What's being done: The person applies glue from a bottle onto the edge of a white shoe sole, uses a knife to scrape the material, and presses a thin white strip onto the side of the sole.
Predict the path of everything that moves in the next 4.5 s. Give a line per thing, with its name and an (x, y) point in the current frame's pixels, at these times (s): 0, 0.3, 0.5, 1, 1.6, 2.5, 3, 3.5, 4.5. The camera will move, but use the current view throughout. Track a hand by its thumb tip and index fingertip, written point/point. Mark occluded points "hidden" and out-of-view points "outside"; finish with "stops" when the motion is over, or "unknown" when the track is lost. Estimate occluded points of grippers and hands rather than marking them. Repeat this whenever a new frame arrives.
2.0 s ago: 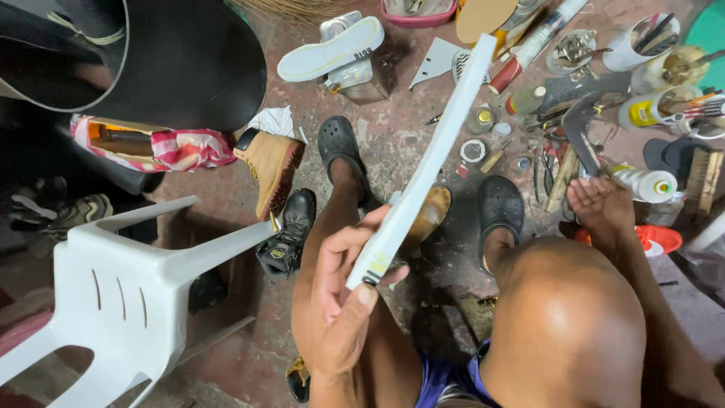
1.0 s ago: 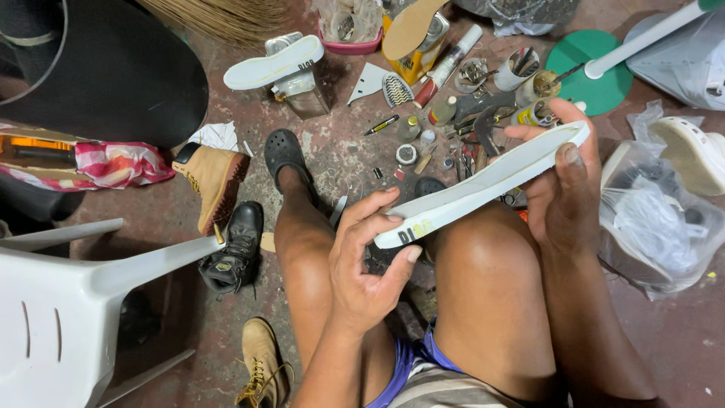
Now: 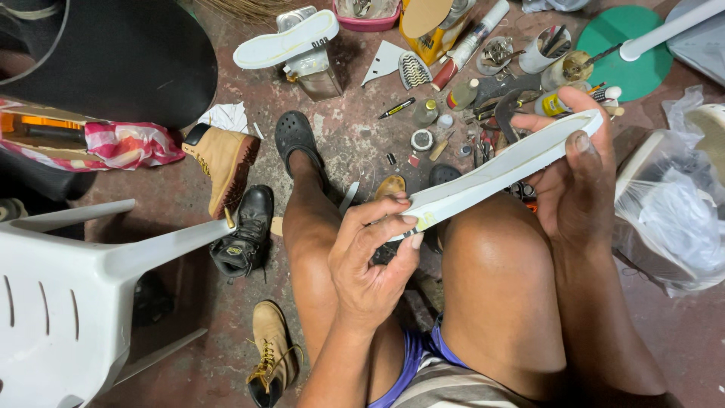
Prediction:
white shoe sole: (496, 176) (497, 176) (496, 174) (494, 180) (345, 136) (382, 122) (397, 158) (353, 259) (350, 261)
translucent glue bottle with long nozzle: (444, 124) (444, 124) (444, 124) (444, 124) (444, 124) (474, 114) (578, 114) (358, 281) (360, 326)
left hand: (419, 234)/(408, 222) (420, 234)/(408, 221) (417, 234)/(408, 220) (418, 234)/(403, 205) (270, 230)/(254, 206) (310, 219)/(298, 199) (344, 256)/(325, 226) (325, 323)/(313, 301) (311, 353)/(312, 327)
right hand: (581, 138)/(569, 98) (582, 136)/(568, 98) (582, 136)/(567, 99) (579, 129)/(561, 99) (460, 131)/(463, 118) (473, 122)/(483, 115) (609, 114)/(583, 98) (368, 274)/(368, 242) (377, 314)/(374, 279)

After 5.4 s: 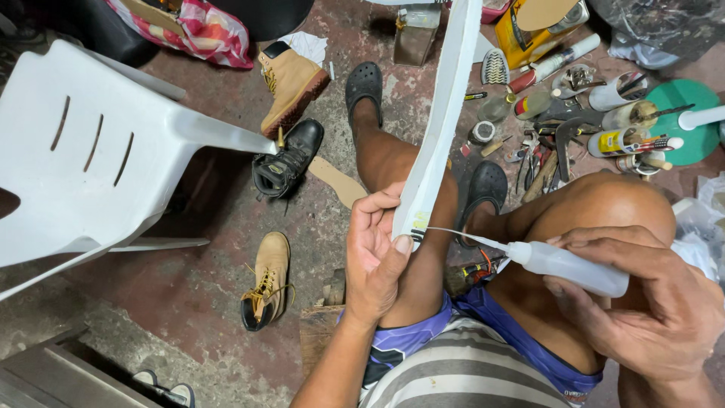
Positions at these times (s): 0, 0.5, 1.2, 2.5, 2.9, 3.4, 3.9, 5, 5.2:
white shoe sole: (443, 113) (448, 116) (447, 115) (450, 116) (448, 116) (441, 115) (473, 112) (539, 102) (540, 103)
translucent glue bottle with long nozzle: (570, 267) (564, 270) (562, 266) (566, 269) (569, 271) (597, 256) (557, 133) (555, 156) (555, 156)
left hand: (408, 241)/(395, 199) (412, 243)/(397, 202) (412, 240)/(397, 202) (413, 239)/(397, 201) (412, 240)/(398, 200) (406, 234)/(395, 196) (430, 234)/(418, 186) (478, 211)/(468, 156) (479, 211)/(469, 155)
right hand: (552, 271)/(592, 243) (546, 271)/(581, 245) (546, 267)/(578, 240) (549, 268)/(584, 242) (551, 269)/(582, 243) (577, 260)/(604, 242) (565, 122)/(561, 101) (513, 161)/(534, 148) (511, 161)/(536, 149)

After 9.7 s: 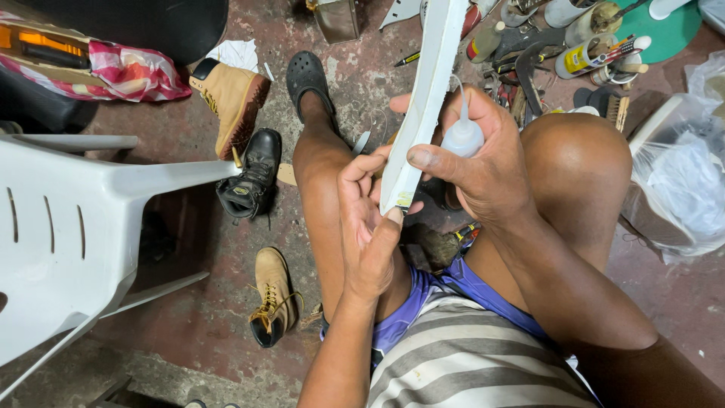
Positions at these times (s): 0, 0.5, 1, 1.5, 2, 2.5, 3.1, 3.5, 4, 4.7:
left hand: (399, 210)/(377, 155) (400, 211)/(378, 155) (400, 213)/(378, 157) (401, 211)/(378, 154) (401, 212)/(379, 156) (400, 209)/(381, 158) (404, 210)/(380, 158) (404, 208)/(378, 159) (409, 214)/(384, 158) (420, 220)/(382, 160)
right hand: (417, 153)/(442, 130) (419, 153)/(443, 130) (418, 153)/(444, 130) (417, 153)/(443, 130) (418, 153)/(444, 130) (417, 152)/(441, 132) (417, 151)/(441, 133) (417, 150)/(441, 132) (417, 150)/(443, 134) (434, 135)/(424, 100)

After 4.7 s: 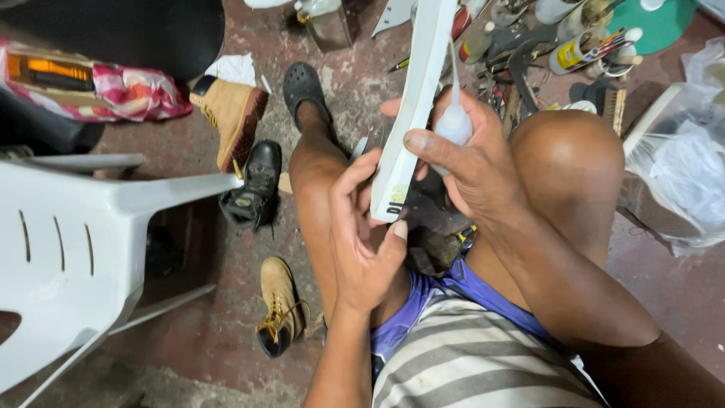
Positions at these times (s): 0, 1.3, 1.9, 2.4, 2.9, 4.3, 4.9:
white shoe sole: (420, 91) (431, 76) stops
translucent glue bottle with long nozzle: (452, 129) (452, 125) (453, 125) (454, 125) (455, 125) (459, 125) (465, 118)
left hand: (406, 221)/(367, 164) (395, 199)/(372, 192) (394, 195)/(373, 193) (395, 197)/(374, 193) (401, 201)/(383, 194) (388, 205)/(367, 178) (398, 213)/(381, 164)
right hand: (415, 137)/(405, 102) (411, 131)/(403, 97) (412, 131)/(404, 97) (413, 131)/(406, 97) (414, 131)/(406, 100) (417, 131)/(411, 99) (425, 138)/(424, 106)

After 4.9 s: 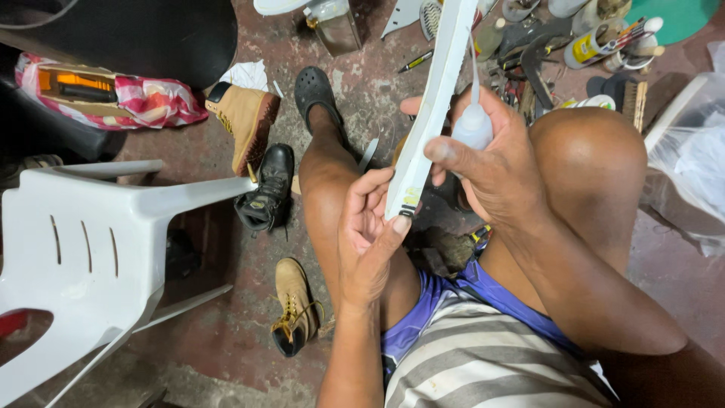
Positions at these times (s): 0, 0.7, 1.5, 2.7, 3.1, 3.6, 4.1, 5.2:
white shoe sole: (438, 91) (334, 69) (329, 78) (329, 75) (328, 78) stops
translucent glue bottle with long nozzle: (472, 128) (537, 170) (520, 208) (514, 207) (511, 209) (512, 207) (511, 207) (529, 207)
left hand: (406, 221)/(390, 173) (358, 214)/(324, 165) stops
right hand: (432, 148)/(432, 116) (504, 186)/(534, 153) (504, 221)/(517, 181) (497, 217)/(508, 175) (490, 219)/(504, 177) (497, 219)/(507, 176) (497, 218)/(508, 176) (513, 218)/(531, 175)

